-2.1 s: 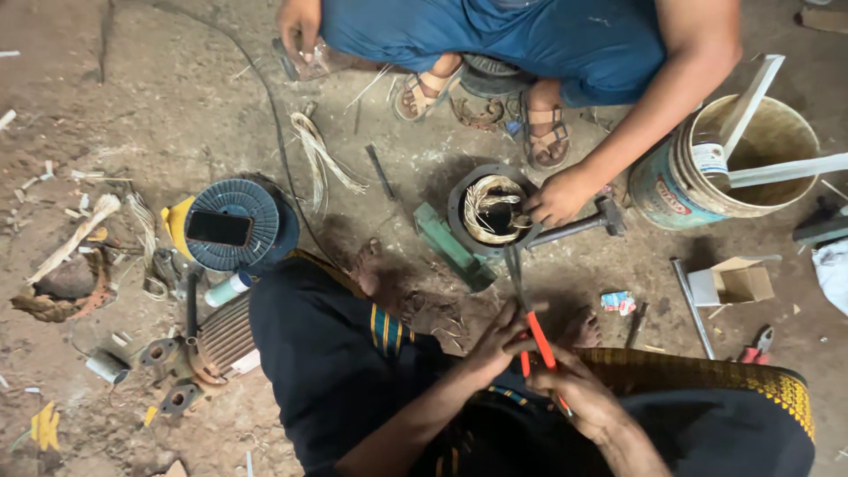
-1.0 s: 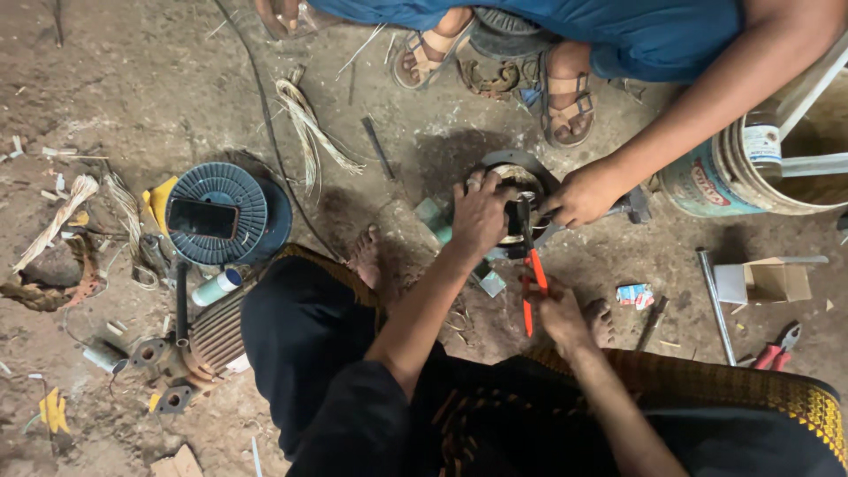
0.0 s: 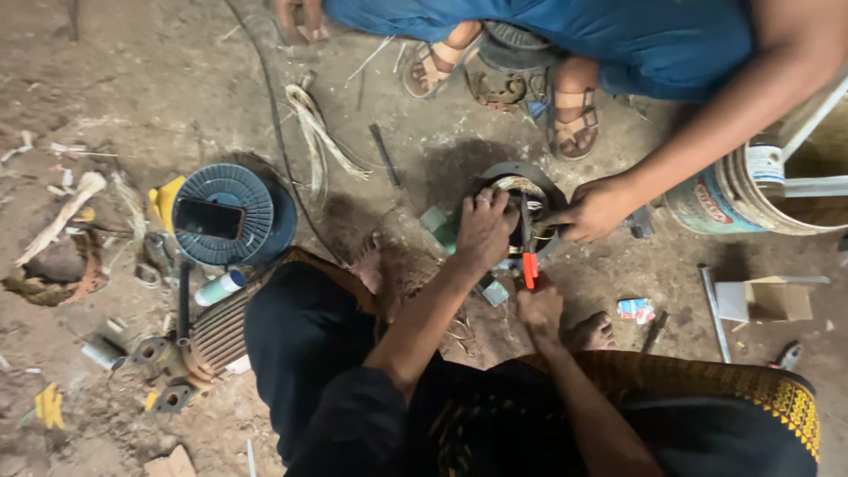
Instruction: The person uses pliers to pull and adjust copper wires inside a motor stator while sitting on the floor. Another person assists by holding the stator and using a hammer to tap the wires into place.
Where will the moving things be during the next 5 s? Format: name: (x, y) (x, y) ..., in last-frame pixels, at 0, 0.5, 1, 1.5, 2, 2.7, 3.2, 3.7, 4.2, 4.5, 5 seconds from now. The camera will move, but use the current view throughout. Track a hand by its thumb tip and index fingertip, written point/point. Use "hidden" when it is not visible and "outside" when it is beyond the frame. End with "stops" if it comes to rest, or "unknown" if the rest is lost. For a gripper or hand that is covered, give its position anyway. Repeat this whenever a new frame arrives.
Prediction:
orange-handled cutting pliers: (529, 254) (571, 325) (584, 341) (581, 340) (549, 348) (531, 266) (540, 258) (534, 255) (531, 258) (544, 261) (547, 268)
left hand: (505, 232)/(510, 213) (502, 204)/(488, 198) (521, 234)/(506, 203) (544, 216)/(540, 181) (505, 208)/(505, 202) (504, 221)/(508, 208) (510, 212)/(512, 199) (507, 214)/(513, 198) (506, 214)/(513, 199) (507, 217)/(514, 202) (507, 207)/(509, 207)
right hand: (518, 276)/(524, 279) (559, 357)/(554, 380) (567, 372)/(559, 395) (563, 368)/(555, 396) (543, 378)/(541, 396) (528, 295)/(522, 288) (539, 288)/(536, 278) (532, 280)/(528, 273) (523, 280)/(527, 286) (545, 284)/(548, 274) (546, 302)/(555, 289)

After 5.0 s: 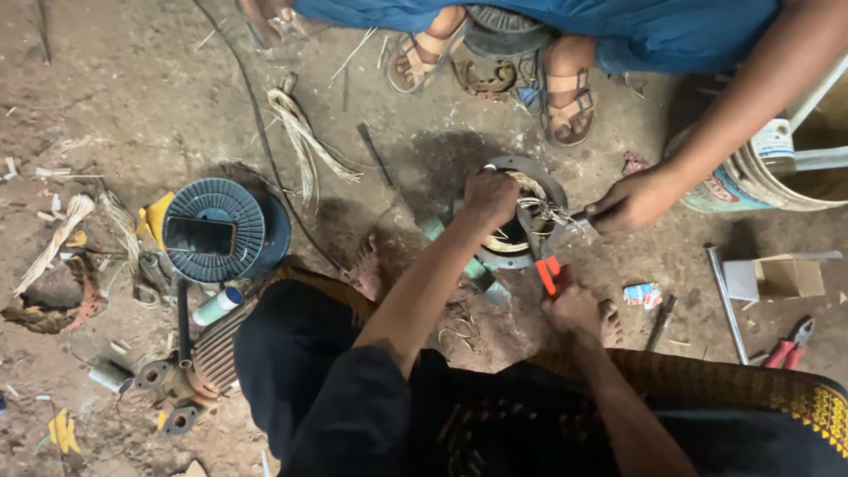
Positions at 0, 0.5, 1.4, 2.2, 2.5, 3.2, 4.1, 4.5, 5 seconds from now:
orange-handled cutting pliers: (545, 258) (520, 271) (534, 266) (532, 267) (548, 261) (562, 324) (526, 270) (527, 259) (528, 263)
left hand: (500, 199)/(503, 198) (503, 197)/(500, 192) (512, 216)/(520, 196) (502, 220)/(509, 206) (506, 215)/(506, 211) (533, 299)/(528, 284) (505, 219)/(507, 202) (501, 215)/(503, 201) (503, 222)/(501, 207)
right hand: (545, 293)/(554, 280) (517, 298)/(520, 299) (528, 295)/(530, 282) (530, 295)/(542, 295) (559, 300)/(558, 295) (562, 360)/(550, 351) (527, 291)/(522, 282) (521, 278)/(519, 270) (523, 289)/(524, 279)

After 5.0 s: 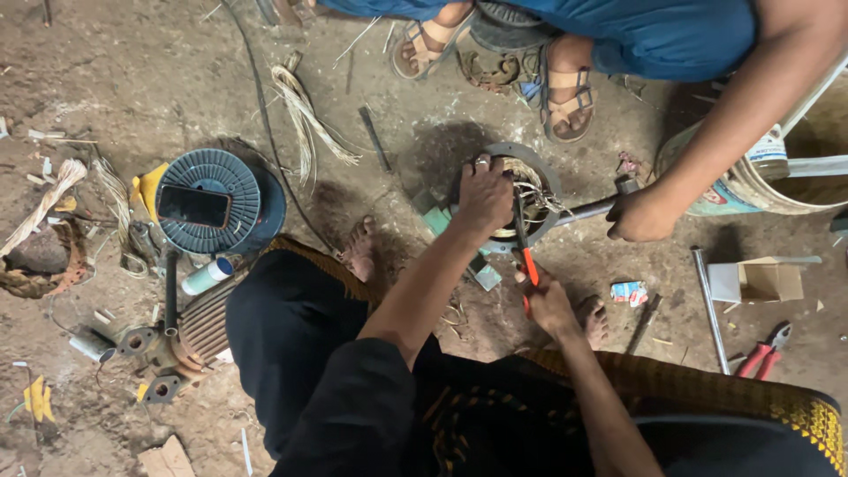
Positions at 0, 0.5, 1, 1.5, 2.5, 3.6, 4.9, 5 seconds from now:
orange-handled cutting pliers: (525, 249) (523, 245) (526, 243) (584, 313) (576, 325) (557, 318) (569, 312) (568, 316)
left hand: (503, 206)/(502, 191) (495, 210)/(498, 194) (497, 207)/(500, 190) (507, 186)/(498, 173) (498, 250)/(537, 266) (502, 252)/(519, 248) (520, 227)/(529, 213) (515, 188)/(516, 179)
right hand: (518, 275)/(520, 266) (518, 265)/(521, 257) (512, 253)/(515, 270) (565, 326)/(567, 344) (561, 343)/(547, 356) (551, 332)/(535, 343) (564, 365)/(548, 338) (558, 363)/(545, 332)

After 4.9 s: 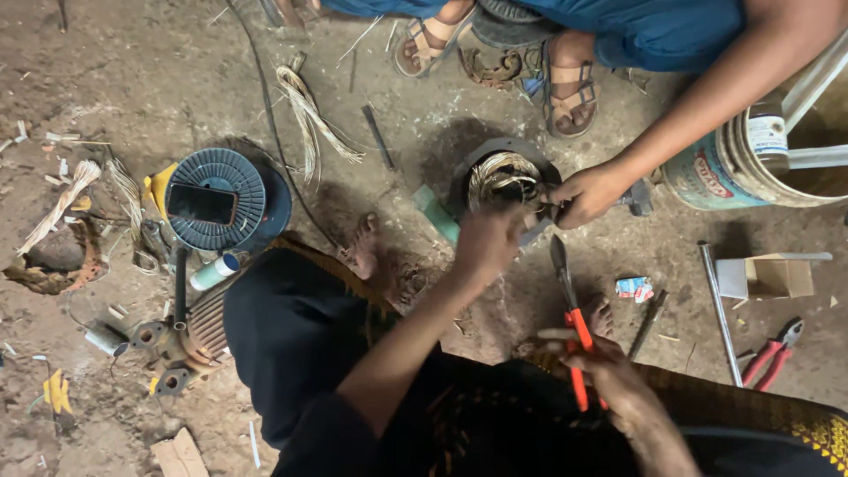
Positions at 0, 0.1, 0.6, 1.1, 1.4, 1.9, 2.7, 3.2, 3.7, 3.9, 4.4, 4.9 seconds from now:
orange-handled cutting pliers: (572, 311) (572, 315) (575, 311) (564, 309) (552, 290) (547, 267) (537, 249) (534, 248) (527, 237) (532, 236) (534, 242) (535, 234)
left hand: (522, 227)/(531, 214) (518, 188)/(519, 180) (501, 189)/(506, 182) (509, 194)/(506, 182) (509, 211)/(507, 198) (506, 196)/(510, 186) (502, 191)/(503, 183) (500, 165)/(488, 158) (511, 251)/(506, 235) (539, 220)/(522, 230) (543, 218)/(527, 238) (566, 253)/(559, 254)
right hand: (568, 364)/(552, 338) (562, 362)/(550, 331) (573, 363)/(551, 334) (560, 363)/(539, 333) (553, 334)/(540, 307) (549, 310)/(541, 282) (532, 283)/(527, 266) (521, 279)/(520, 254) (529, 261)/(519, 251) (535, 254)/(530, 234) (525, 277)/(523, 281) (542, 268)/(531, 281)

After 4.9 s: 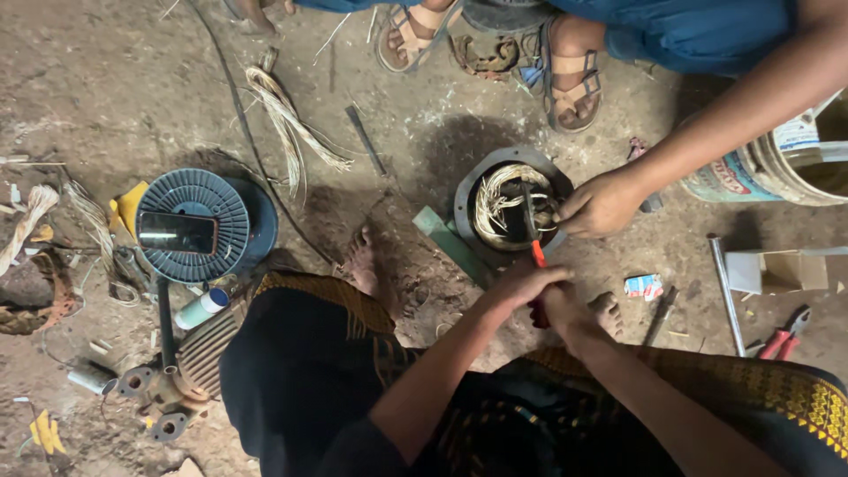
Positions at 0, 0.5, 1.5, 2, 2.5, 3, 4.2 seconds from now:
orange-handled cutting pliers: (535, 244) (534, 246) (592, 335) (611, 333) (593, 324) (586, 327) (573, 252)
motor stator with copper windings: (513, 207) (513, 207) (504, 208) (507, 208) (514, 208) (513, 198) (520, 190)
left hand: (570, 268)/(561, 265) (564, 257)/(543, 257) (498, 200)/(482, 194) (475, 188)/(450, 154) (510, 256)/(519, 238) (484, 236)/(489, 198) (506, 204)/(499, 198)
right hand: (543, 281)/(531, 294) (534, 291)/(529, 295) (581, 382)/(575, 385) (596, 375)/(583, 376) (584, 371)/(573, 374) (579, 369)/(573, 367) (554, 297)/(552, 293)

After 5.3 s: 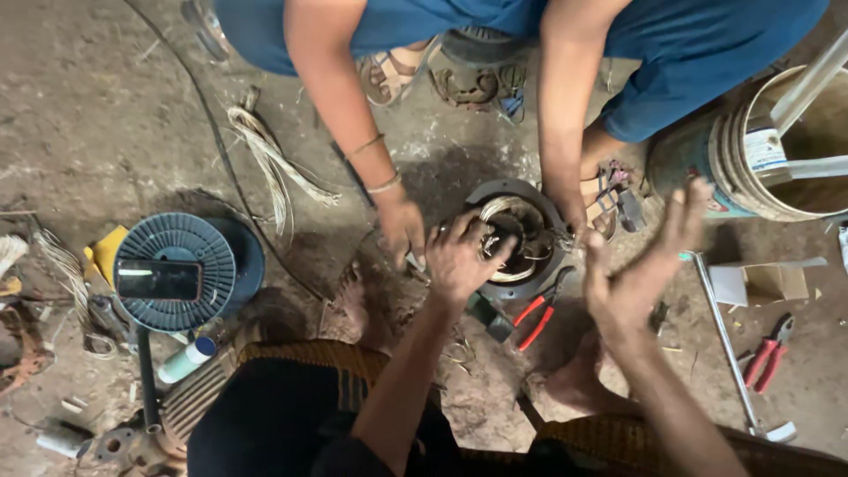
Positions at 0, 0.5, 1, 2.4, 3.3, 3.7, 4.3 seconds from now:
motor stator with copper windings: (511, 238) (503, 243) (508, 245) (505, 238) (481, 249) stops
left hand: (508, 242)/(485, 230) (490, 227)/(472, 238) (481, 246)/(475, 193) (480, 229)/(468, 206) (404, 373)/(399, 346) (444, 363)/(427, 326) (415, 347)/(407, 316)
right hand: (590, 241)/(678, 210) (540, 237)/(554, 238) (559, 278)/(540, 239) (531, 218)/(529, 207) (561, 337)/(545, 321) (581, 352)/(547, 300) (598, 372)/(598, 356)

